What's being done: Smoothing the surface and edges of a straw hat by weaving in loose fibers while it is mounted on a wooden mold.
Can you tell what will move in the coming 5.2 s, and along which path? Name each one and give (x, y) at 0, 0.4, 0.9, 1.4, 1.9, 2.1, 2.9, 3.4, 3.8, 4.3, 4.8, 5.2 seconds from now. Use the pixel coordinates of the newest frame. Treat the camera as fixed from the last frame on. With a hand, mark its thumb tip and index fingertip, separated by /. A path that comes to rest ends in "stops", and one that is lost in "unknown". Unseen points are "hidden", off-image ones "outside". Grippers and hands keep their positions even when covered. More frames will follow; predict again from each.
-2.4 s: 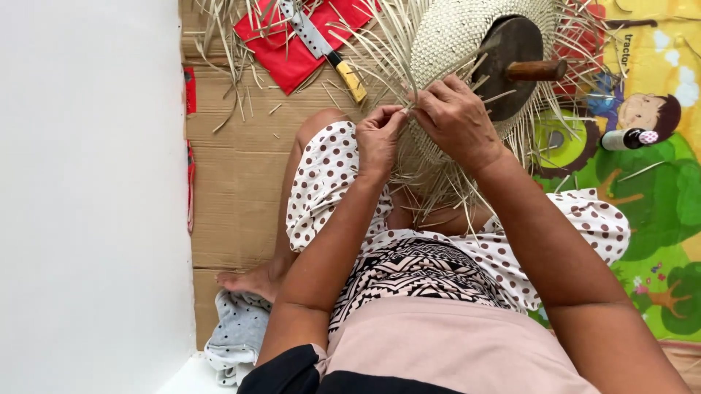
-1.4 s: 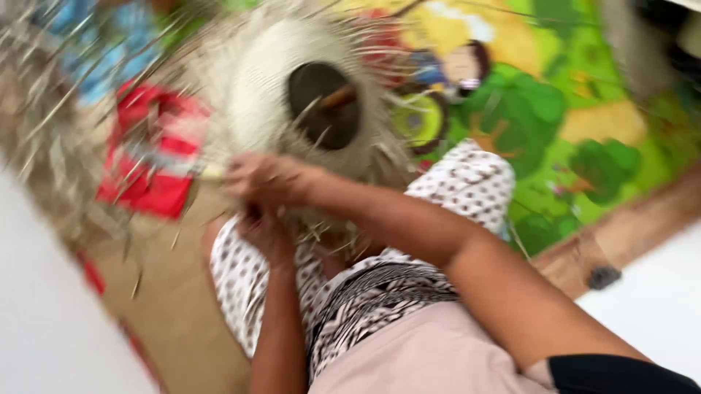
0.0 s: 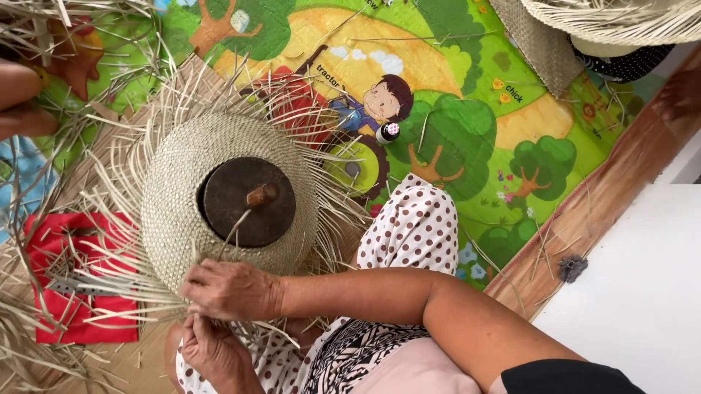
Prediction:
woven straw hat on wooden mold: (230, 202) (226, 204) (221, 260) (217, 270) (204, 283) (206, 268) (206, 266) (225, 248) (218, 253) (215, 258) (210, 261) (214, 256)
left hand: (197, 313)/(200, 312) (194, 296)/(197, 294) (195, 310)/(190, 303) (193, 318)/(191, 314) (200, 314)/(196, 315) (189, 323)/(174, 322) (186, 313)/(171, 318) (197, 323)/(206, 313) (195, 318)/(196, 314) (189, 325)/(192, 318) (199, 319)/(195, 320) (197, 320)/(194, 316)
right hand: (192, 300)/(189, 289) (199, 288)/(201, 288) (198, 293)/(190, 288) (191, 316)/(200, 304) (104, 341)/(117, 355) (172, 320)/(169, 317) (174, 319)/(176, 318) (230, 313)/(229, 305) (217, 308)/(212, 304) (208, 317)/(220, 306) (191, 320)/(201, 315) (185, 296)/(190, 288)

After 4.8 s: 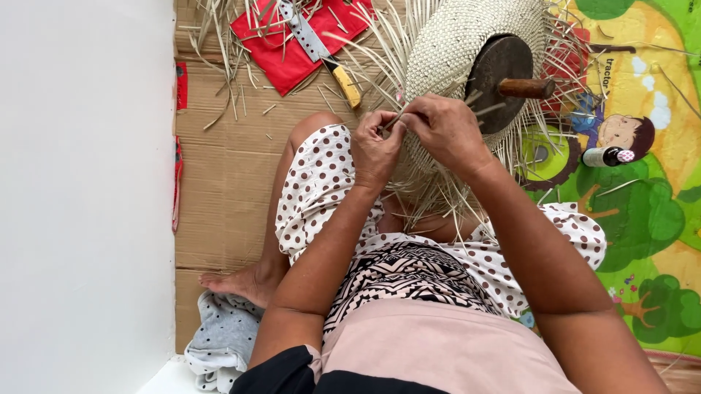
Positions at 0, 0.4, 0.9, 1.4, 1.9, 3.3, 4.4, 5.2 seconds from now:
left hand: (404, 122)/(399, 120) (398, 122)/(399, 117) (400, 122)/(402, 118) (405, 120)/(402, 111) (397, 112)/(398, 98) (399, 112)/(400, 102) (402, 103)/(395, 111) (401, 119)/(400, 111)
right hand: (406, 116)/(410, 120) (417, 95)/(423, 94) (398, 116)/(409, 117) (391, 92)/(386, 84) (396, 101)/(401, 95) (397, 101)/(399, 97) (392, 130)/(394, 118) (424, 92)/(430, 93)

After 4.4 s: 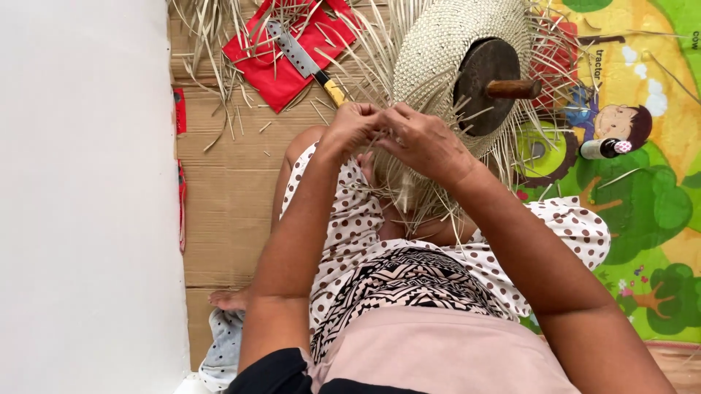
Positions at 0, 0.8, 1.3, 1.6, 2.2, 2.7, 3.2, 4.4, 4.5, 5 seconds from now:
left hand: (389, 109)/(383, 117) (388, 124)/(386, 117) (394, 120)/(392, 119) (389, 120)/(389, 115) (391, 116)/(389, 113) (386, 111)/(384, 111) (396, 107)/(391, 108) (390, 120)/(389, 111) (390, 117)/(389, 112) (388, 111)/(383, 111)
right hand: (380, 136)/(381, 124) (409, 96)/(414, 97) (387, 112)/(388, 103) (412, 122)/(395, 120) (403, 123)/(399, 124) (399, 107)/(406, 109) (390, 107)/(388, 104) (411, 93)/(419, 97) (416, 89)/(424, 90) (380, 106)/(384, 97)

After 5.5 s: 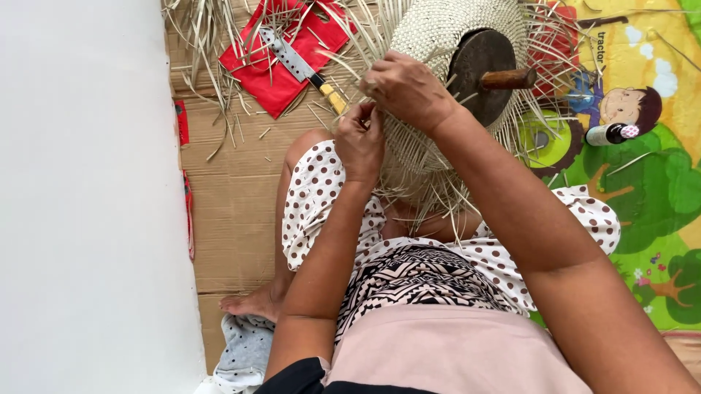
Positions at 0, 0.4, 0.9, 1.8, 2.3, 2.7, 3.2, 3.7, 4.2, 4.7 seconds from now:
left hand: (381, 107)/(381, 109) (383, 110)/(387, 110) (389, 110)/(383, 103) (387, 105)/(383, 108) (387, 108)/(381, 106) (382, 108)/(382, 105) (381, 109)/(381, 104) (383, 104)/(382, 100) (387, 101)/(385, 93) (392, 101)/(385, 94)
right hand: (365, 82)/(378, 89) (398, 116)/(393, 117) (387, 93)/(391, 93) (383, 122)/(384, 113) (393, 96)/(394, 98) (402, 104)/(397, 87) (401, 120)/(388, 117) (392, 108)/(396, 112) (384, 87)/(384, 83) (388, 104)/(385, 97)

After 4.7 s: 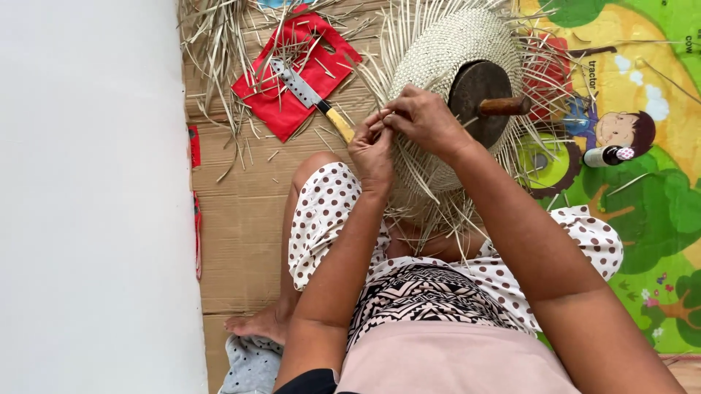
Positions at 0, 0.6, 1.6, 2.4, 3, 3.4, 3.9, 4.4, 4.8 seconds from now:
left hand: (393, 117)/(386, 111) (371, 126)/(385, 125) (384, 121)/(380, 114) (377, 118)/(382, 117) (386, 119)/(390, 116) (388, 119)/(386, 113) (393, 114)/(392, 112) (394, 110)/(385, 109) (389, 106)/(385, 111)
right hand: (390, 120)/(387, 114) (394, 135)/(403, 131) (387, 118)/(393, 106) (389, 125)/(393, 124) (396, 124)/(392, 125) (386, 95)/(387, 96) (377, 83)/(375, 83) (408, 108)/(398, 106) (382, 109)/(375, 106)

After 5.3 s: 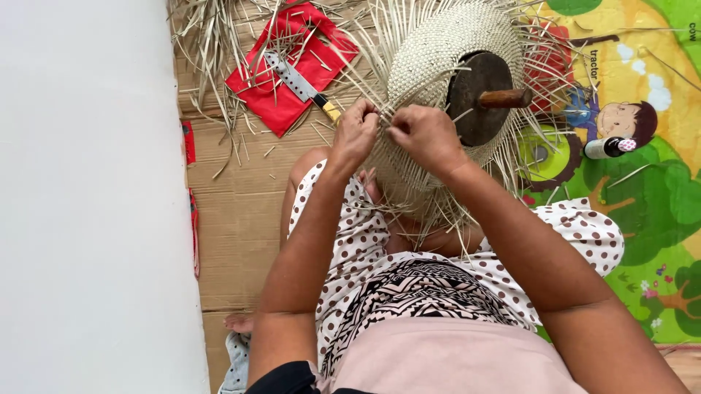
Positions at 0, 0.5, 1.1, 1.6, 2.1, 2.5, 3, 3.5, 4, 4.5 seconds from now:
left hand: (370, 120)/(379, 118) (382, 123)/(380, 118) (383, 117)/(377, 116) (386, 119)/(386, 115) (392, 111)/(389, 112) (381, 108)/(388, 119) (388, 102)/(382, 102) (368, 113)/(379, 114) (378, 119)/(376, 112) (381, 112)/(375, 107)
right hand: (388, 131)/(398, 131) (403, 96)/(414, 98) (378, 109)/(382, 109) (377, 93)/(376, 97) (373, 76)/(381, 89) (390, 116)/(397, 116) (387, 90)/(390, 95) (388, 126)/(393, 130) (410, 88)/(415, 88) (376, 103)/(384, 100)

